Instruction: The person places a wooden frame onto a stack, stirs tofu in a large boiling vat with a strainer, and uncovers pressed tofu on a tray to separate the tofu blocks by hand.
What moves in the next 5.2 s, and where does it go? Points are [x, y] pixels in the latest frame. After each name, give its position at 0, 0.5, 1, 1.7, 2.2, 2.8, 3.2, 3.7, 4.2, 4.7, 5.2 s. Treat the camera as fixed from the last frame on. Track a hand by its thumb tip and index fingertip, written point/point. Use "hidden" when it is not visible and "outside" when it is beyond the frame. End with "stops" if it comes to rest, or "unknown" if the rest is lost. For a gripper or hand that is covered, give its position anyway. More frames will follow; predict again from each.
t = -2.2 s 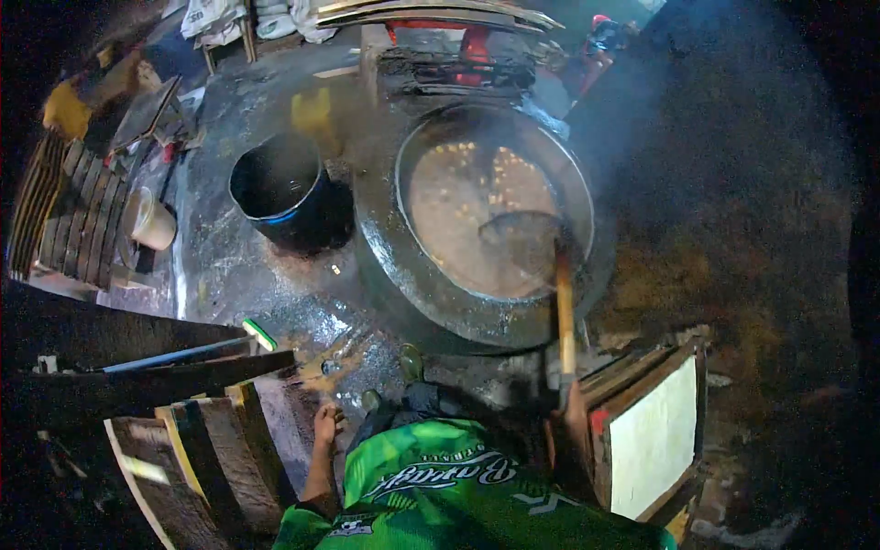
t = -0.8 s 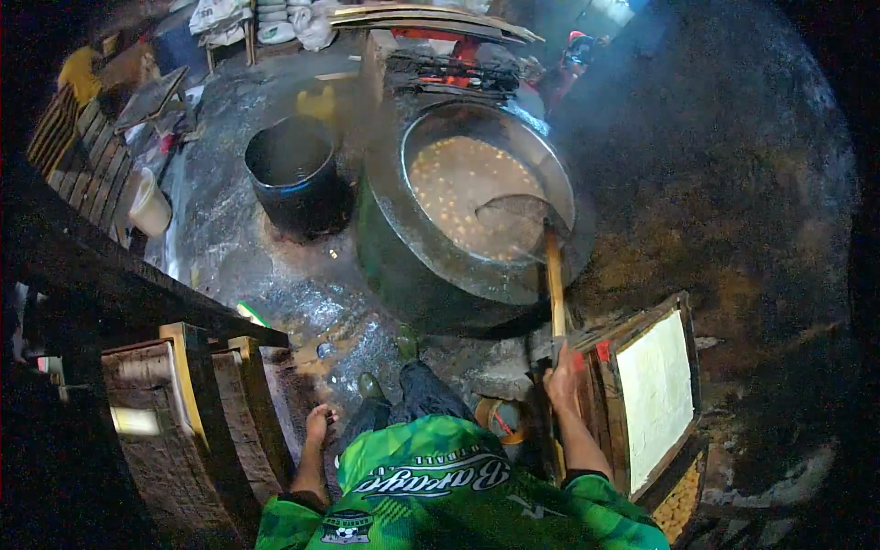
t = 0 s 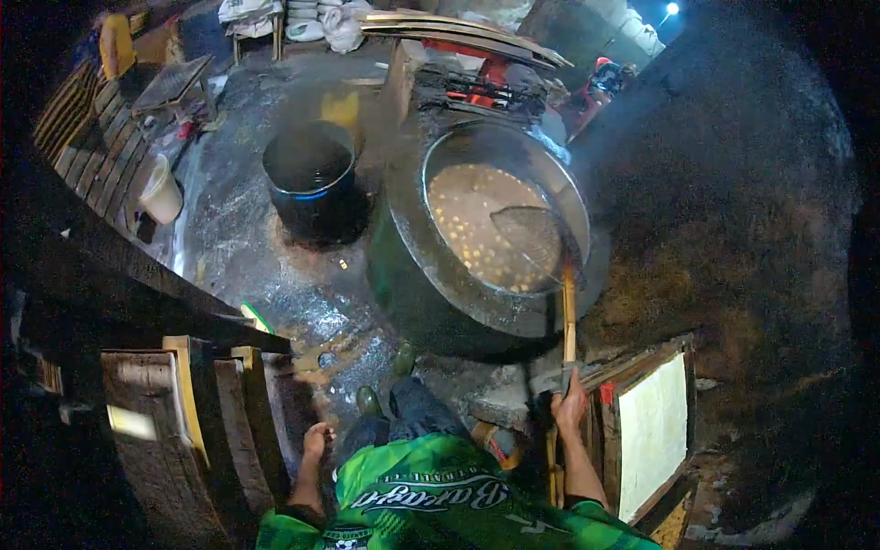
long-handled wire strainer: [568, 279] [549, 237] [345, 178] [333, 195] [333, 195] [333, 195] [333, 195] hidden hidden hidden hidden
left hand: [324, 422]/[332, 426] [327, 396]/[332, 394] [326, 388]/[331, 386] [321, 360]/[327, 365] [436, 324]/[435, 324] [655, 452]/[665, 444] [661, 430]/[663, 420] [687, 367]/[685, 363] [684, 368]/[686, 366] [688, 372]/[693, 370] [680, 372]/[681, 367]
right hand: [558, 395]/[576, 369] [558, 359]/[568, 332] [389, 216]/[381, 215] [432, 235]/[426, 238] [486, 498]/[490, 496] [511, 536]/[518, 532] [658, 488]/[660, 479] [687, 383]/[689, 378] [682, 385]/[681, 383] [689, 384]/[691, 378] [683, 382]/[686, 377]

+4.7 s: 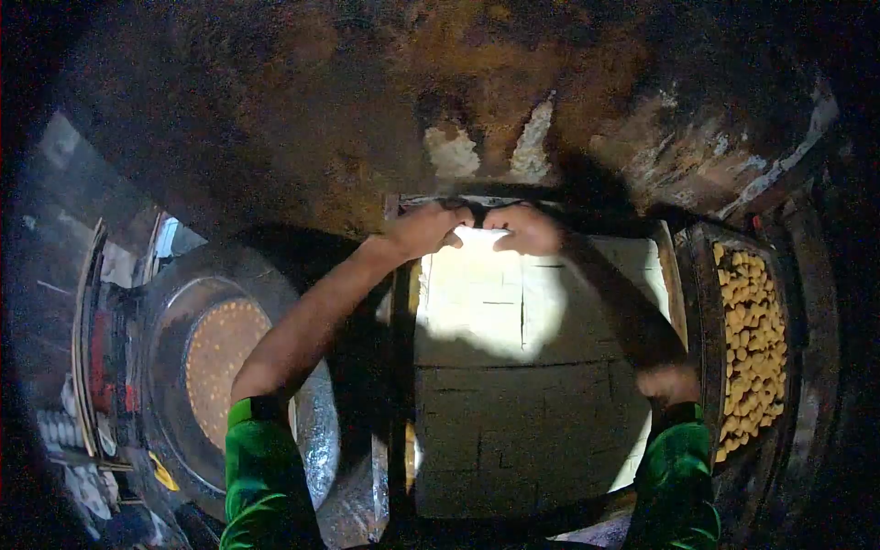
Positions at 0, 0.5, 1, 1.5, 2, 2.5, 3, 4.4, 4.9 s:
bunch of white tofu strips: [476, 238] [471, 255] [469, 259] [475, 258] [470, 268] [480, 273] [475, 277] [476, 301] [478, 311]
left hand: [463, 253]/[470, 225] [456, 271]/[452, 246] [456, 266]/[443, 249] [476, 269]/[462, 247] [475, 263]/[468, 247] [484, 279]/[470, 263] [471, 299]/[474, 252] [485, 312]/[471, 275] [475, 335]/[472, 284]
right hand: [496, 250]/[488, 231] [485, 266]/[482, 240] [480, 266]/[477, 250] [477, 277]/[479, 246] [480, 274]/[483, 260] [477, 298]/[475, 269] [480, 309]/[481, 266] [482, 339]/[479, 278] [485, 338]/[488, 285]

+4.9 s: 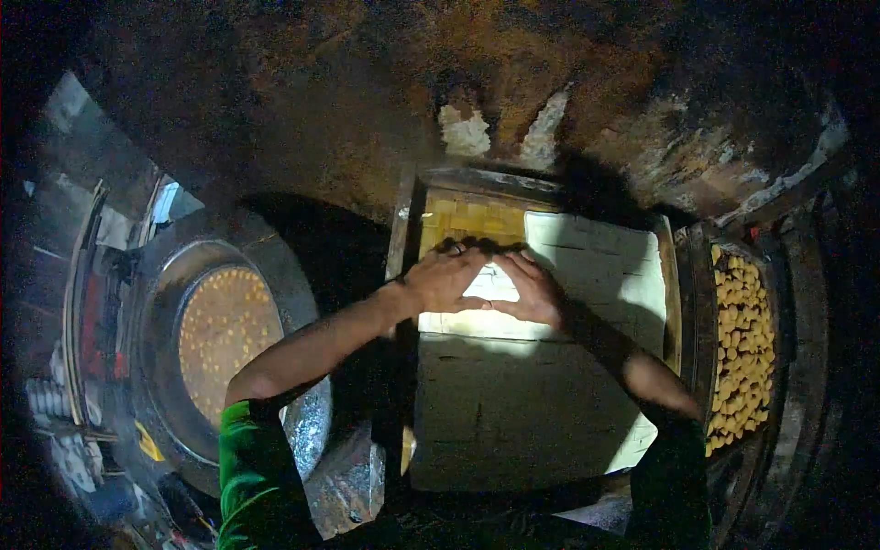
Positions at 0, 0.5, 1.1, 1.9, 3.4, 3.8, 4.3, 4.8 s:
bunch of white tofu strips: [485, 282] [484, 246] [494, 240] [482, 236] [464, 235] [473, 238] stops
left hand: [482, 304]/[482, 254] [485, 273]/[474, 220] [496, 260]/[492, 215] [473, 261]/[474, 206] [446, 255]/[455, 206] [458, 294]/[461, 274] [461, 289]/[465, 266] [472, 290]/[474, 269]
right hand: [491, 309]/[498, 257] [488, 279]/[491, 217] [506, 262]/[504, 219] [502, 267]/[502, 204] [482, 254]/[480, 218] [490, 297]/[497, 273] [501, 296]/[497, 271] [498, 295]/[492, 267]

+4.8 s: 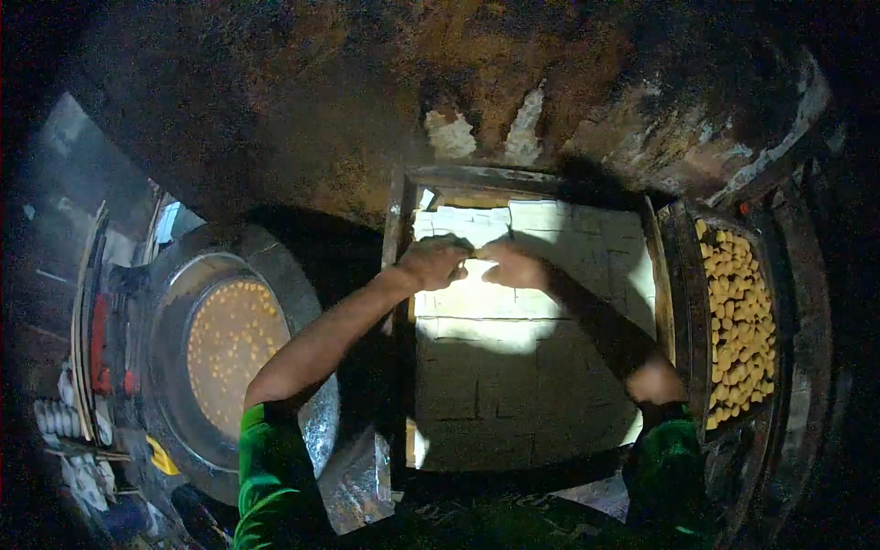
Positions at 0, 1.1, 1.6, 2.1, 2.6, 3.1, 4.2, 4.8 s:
bunch of white tofu strips: [474, 267] [473, 274] [462, 283] [462, 280] [455, 281] [461, 283] [472, 295] [476, 308]
left hand: [462, 275]/[463, 256] [478, 287]/[467, 262] [450, 301]/[450, 274] [444, 295]/[443, 268] [423, 289]/[434, 265] [454, 289]/[451, 264] [474, 307]/[457, 284] [477, 303]/[468, 280]
right hand: [488, 279]/[480, 254] [493, 292]/[487, 271] [468, 303]/[461, 271] [434, 197]/[414, 193] [428, 208]/[417, 210] [475, 290]/[476, 264] [475, 311]/[474, 283] [476, 322]/[481, 297]

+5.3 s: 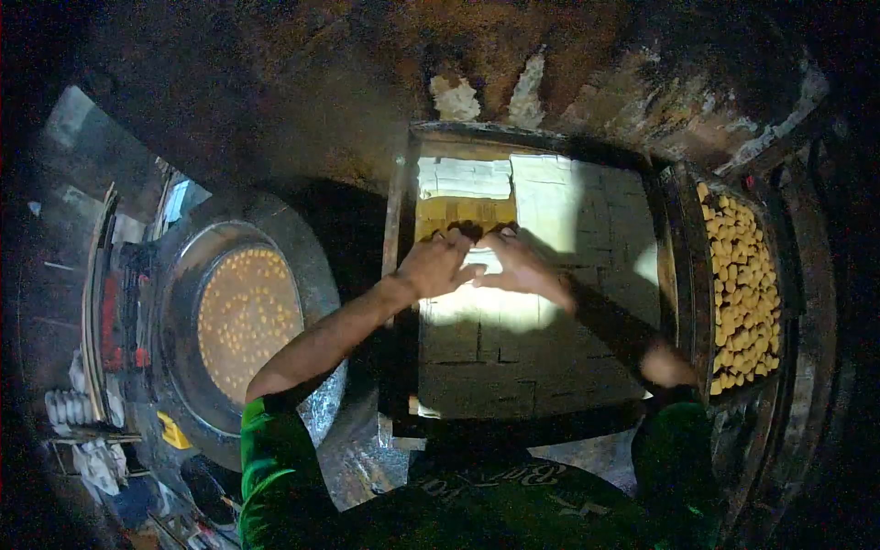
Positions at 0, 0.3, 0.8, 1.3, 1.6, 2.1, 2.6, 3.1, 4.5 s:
bunch of white tofu strips: [480, 258] [482, 247] [477, 279] [476, 273] [475, 279] [474, 280] [476, 284] [478, 291] [468, 228]
left hand: [481, 272]/[470, 242] [484, 245]/[468, 235] [479, 288]/[469, 260] [483, 276]/[449, 243] [487, 285]/[455, 247] [484, 293]/[465, 251] [480, 306]/[464, 262] [480, 308]/[471, 261] [467, 251]/[460, 203]
right hand: [479, 285]/[479, 247] [478, 268]/[480, 244] [475, 297]/[482, 265] [474, 295]/[489, 265] [478, 309]/[489, 272] [482, 314]/[483, 262] [478, 316]/[482, 265] [488, 312]/[487, 265] [478, 256]/[477, 196]

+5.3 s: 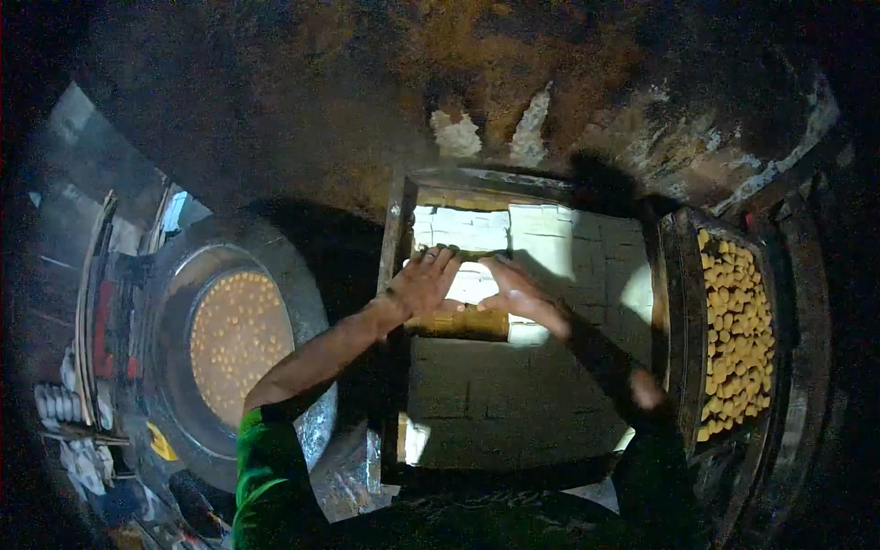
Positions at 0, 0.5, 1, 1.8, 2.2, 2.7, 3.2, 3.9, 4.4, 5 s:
bunch of white tofu strips: [467, 282] [447, 284] [439, 284] [453, 285] [460, 285] stops
bunch of white tofu strips: hidden hidden hidden [456, 349] [462, 350] [467, 353] [467, 354] [474, 366] [467, 373] [444, 378]
left hand: [462, 306]/[456, 254] [433, 302]/[432, 259] [422, 302]/[427, 253] [427, 297]/[438, 257] [448, 352]/[444, 331] [459, 359]/[446, 341] [462, 366]/[464, 335] [465, 372]/[454, 358] [458, 381]/[463, 356] [431, 392]/[443, 361]
right hand: [485, 310]/[482, 261] [449, 311]/[451, 256] [440, 313]/[446, 257] [467, 314]/[472, 261] [477, 348]/[483, 320] [488, 359]/[483, 342] [479, 364]/[465, 337] [489, 378]/[482, 361] [485, 385]/[476, 356] [456, 386]/[443, 357]

